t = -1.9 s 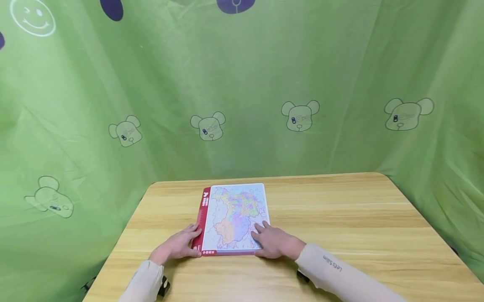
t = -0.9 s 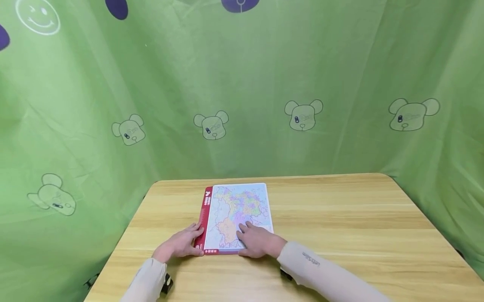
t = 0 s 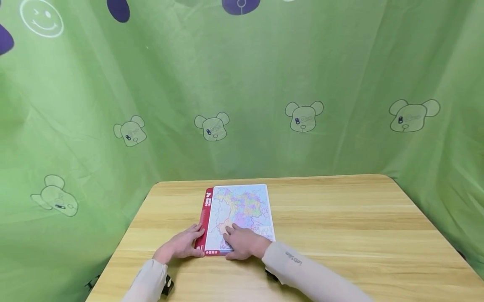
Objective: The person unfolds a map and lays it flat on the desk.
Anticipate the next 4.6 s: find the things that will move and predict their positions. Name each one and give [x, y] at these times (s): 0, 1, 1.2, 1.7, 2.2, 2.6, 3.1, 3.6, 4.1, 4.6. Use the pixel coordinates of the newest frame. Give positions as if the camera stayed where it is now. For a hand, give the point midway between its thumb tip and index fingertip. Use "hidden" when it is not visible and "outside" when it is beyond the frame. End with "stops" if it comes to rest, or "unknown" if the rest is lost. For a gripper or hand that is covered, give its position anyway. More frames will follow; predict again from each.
folding map with red border: [237, 219] [237, 219] [237, 219] [237, 218] [237, 218] [237, 218] [239, 217] [243, 215] [247, 212] [252, 211]
right hand: [236, 244] [236, 245] [237, 245] [237, 244] [236, 238] [237, 234] [241, 226] [253, 218] [272, 211] [287, 209]

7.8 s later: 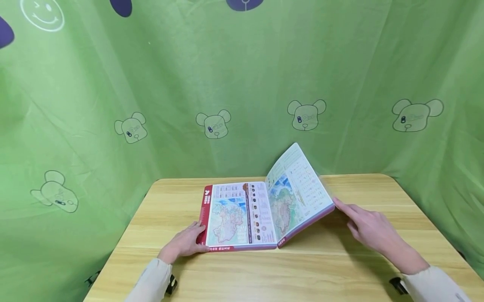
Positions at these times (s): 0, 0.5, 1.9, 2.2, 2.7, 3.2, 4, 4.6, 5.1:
folding map with red border: [278, 206] [282, 205] [298, 204] [300, 203] [303, 202] [306, 202] stops
left hand: [221, 236] [221, 235] [224, 235] [226, 236] [228, 240] stops
right hand: [352, 210] [356, 210] [369, 214] [369, 213] [374, 214] [383, 215] stops

